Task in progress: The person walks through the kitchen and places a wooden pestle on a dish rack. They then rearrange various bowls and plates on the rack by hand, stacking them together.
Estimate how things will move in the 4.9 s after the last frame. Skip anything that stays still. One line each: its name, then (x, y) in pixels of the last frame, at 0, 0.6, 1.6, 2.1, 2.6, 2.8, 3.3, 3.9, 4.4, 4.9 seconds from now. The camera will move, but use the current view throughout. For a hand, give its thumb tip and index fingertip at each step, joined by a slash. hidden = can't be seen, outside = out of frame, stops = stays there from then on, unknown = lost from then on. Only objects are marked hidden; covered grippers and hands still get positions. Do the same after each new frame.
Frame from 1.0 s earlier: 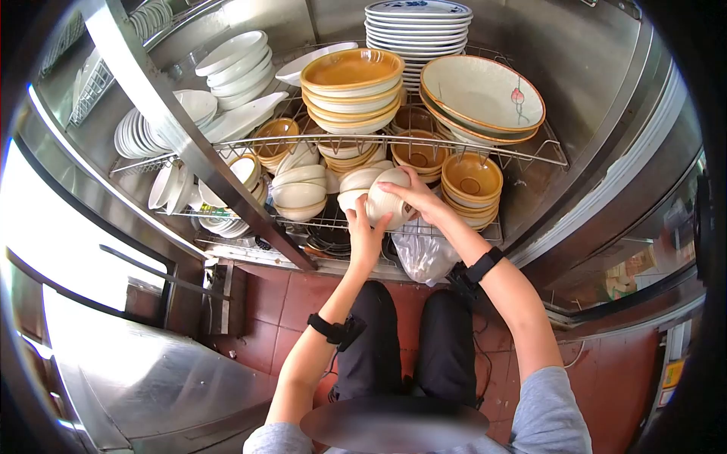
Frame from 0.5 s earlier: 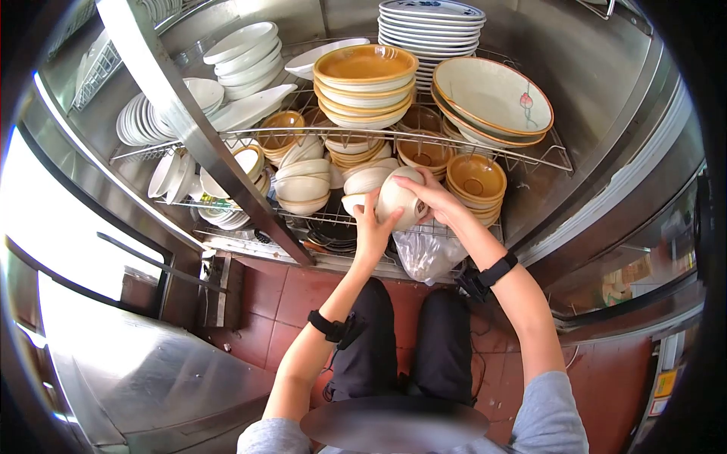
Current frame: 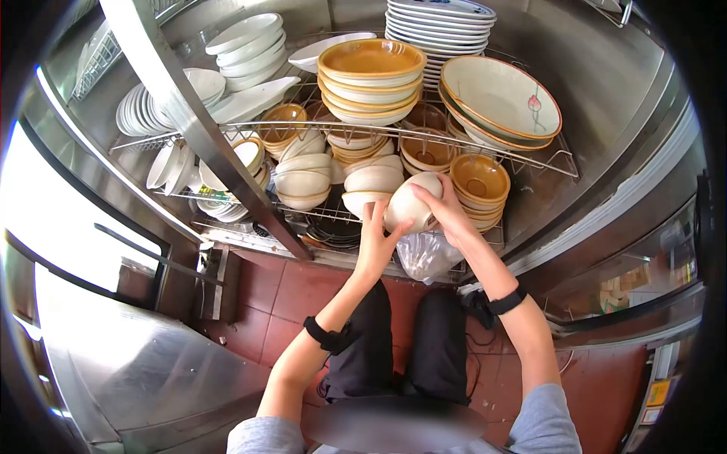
small stack of amber and white bowls: (415, 203) (423, 233) (465, 273) (457, 257) (466, 262) (476, 262) (486, 255) (468, 138) (375, 19) (367, 48)
left hand: (411, 222)/(391, 198) (419, 278)/(380, 202) (433, 368)/(420, 229) (444, 349)/(433, 240) (430, 306)/(459, 288) (438, 305)/(466, 287) (447, 318)/(482, 272) (460, 277)/(374, 36) (365, 38)/outside (356, 60)/(329, 24)
right hand: (413, 186)/(430, 174) (426, 274)/(471, 214) (542, 274)/(494, 207) (522, 277)/(496, 219) (523, 289)/(519, 198) (517, 292)/(538, 201) (529, 286)/(539, 200) (455, 227)/(533, 161) (378, 63)/(421, 24) (374, 80)/(409, 39)

